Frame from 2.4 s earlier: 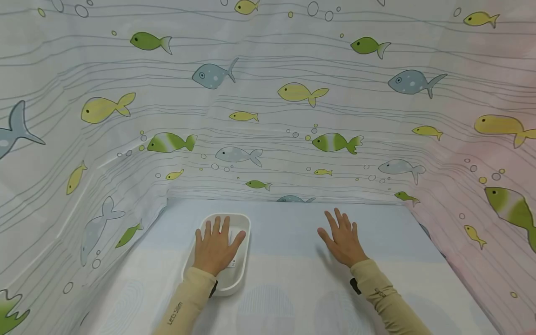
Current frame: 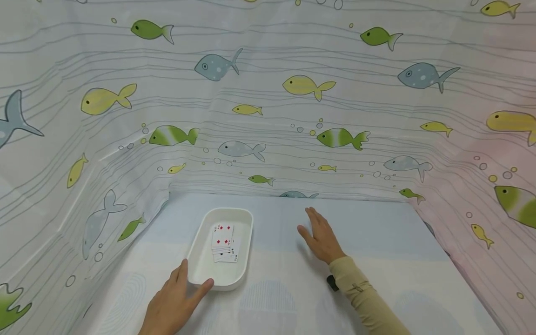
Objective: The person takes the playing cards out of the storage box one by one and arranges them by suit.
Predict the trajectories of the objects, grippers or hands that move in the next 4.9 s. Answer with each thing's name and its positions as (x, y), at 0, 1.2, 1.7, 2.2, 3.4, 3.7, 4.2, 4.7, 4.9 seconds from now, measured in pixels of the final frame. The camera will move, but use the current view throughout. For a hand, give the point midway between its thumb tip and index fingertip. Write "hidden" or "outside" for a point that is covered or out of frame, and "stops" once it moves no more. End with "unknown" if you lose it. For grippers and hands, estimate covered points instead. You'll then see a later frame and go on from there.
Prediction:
right hand: (298, 218) (259, 214) (239, 215) (227, 221) (215, 232) stops

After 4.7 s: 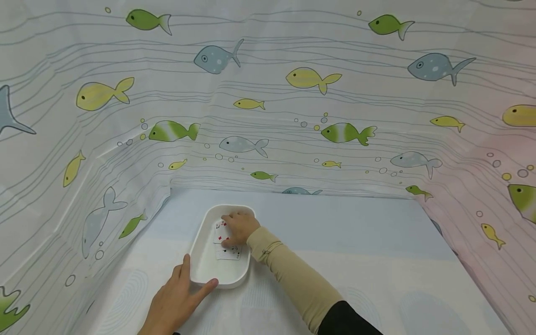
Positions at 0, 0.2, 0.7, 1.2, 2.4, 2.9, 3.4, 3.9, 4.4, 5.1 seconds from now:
four of diamonds card: (224, 233) (223, 232) (223, 231) (222, 232) (251, 224) (269, 234) (276, 243) stops
right hand: (216, 231) (215, 231) (214, 229) (214, 230) (243, 223) (260, 233) (268, 243) (269, 246) (264, 237) (248, 220)

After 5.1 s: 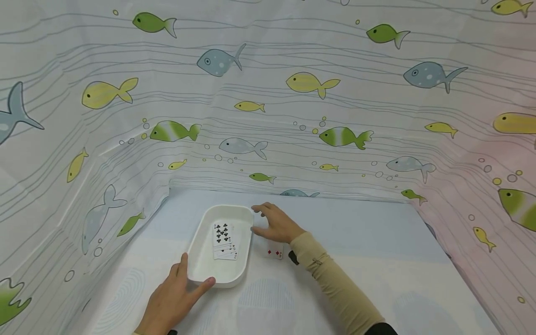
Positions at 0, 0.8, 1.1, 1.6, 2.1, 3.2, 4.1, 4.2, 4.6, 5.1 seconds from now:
black clubs card: (222, 233) (222, 233) (222, 233) (222, 233) (222, 233) (219, 232) (219, 231) (219, 231) (220, 229) (235, 225)
right hand: (246, 220) (219, 221) (215, 223) (213, 229) (213, 234) (212, 231) (210, 231) (211, 230) (212, 229) (226, 224)

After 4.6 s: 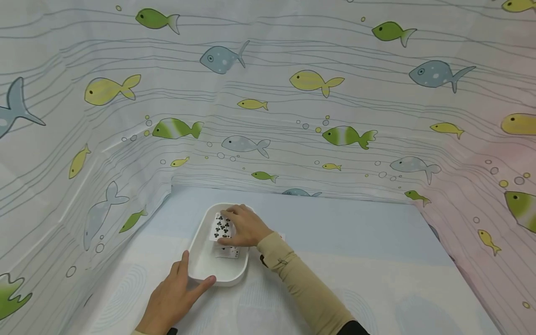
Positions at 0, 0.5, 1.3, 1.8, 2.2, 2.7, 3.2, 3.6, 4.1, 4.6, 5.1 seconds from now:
black clubs card: (221, 228) (236, 224) (272, 228) (290, 241) (296, 246) stops
right hand: (213, 227) (227, 223) (263, 227) (282, 240) (289, 247) (288, 248) (287, 247) (277, 233) (260, 222) (239, 215) (226, 212)

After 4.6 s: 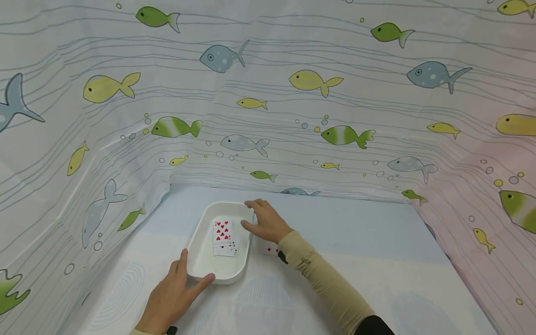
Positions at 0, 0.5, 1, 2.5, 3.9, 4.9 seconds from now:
red hearts card: (222, 231) (222, 231) (222, 231) (223, 232) (223, 228) (243, 220)
right hand: (238, 213) (225, 211) (218, 225) (217, 230) (218, 228) (236, 222)

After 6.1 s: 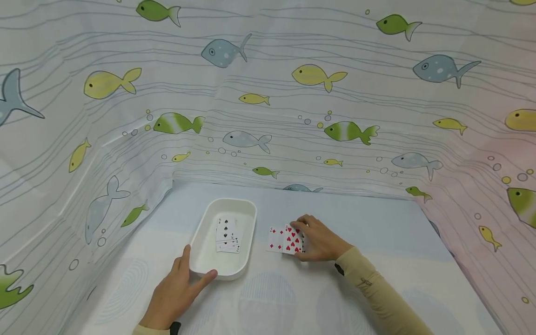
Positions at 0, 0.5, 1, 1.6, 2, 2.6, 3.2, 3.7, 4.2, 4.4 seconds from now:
red hearts card: (293, 240) (314, 242) (318, 246) stops
right hand: (288, 241) (311, 243) (314, 247) (314, 247) (302, 233) (275, 224) (242, 223) (225, 215) (218, 221) (215, 226)

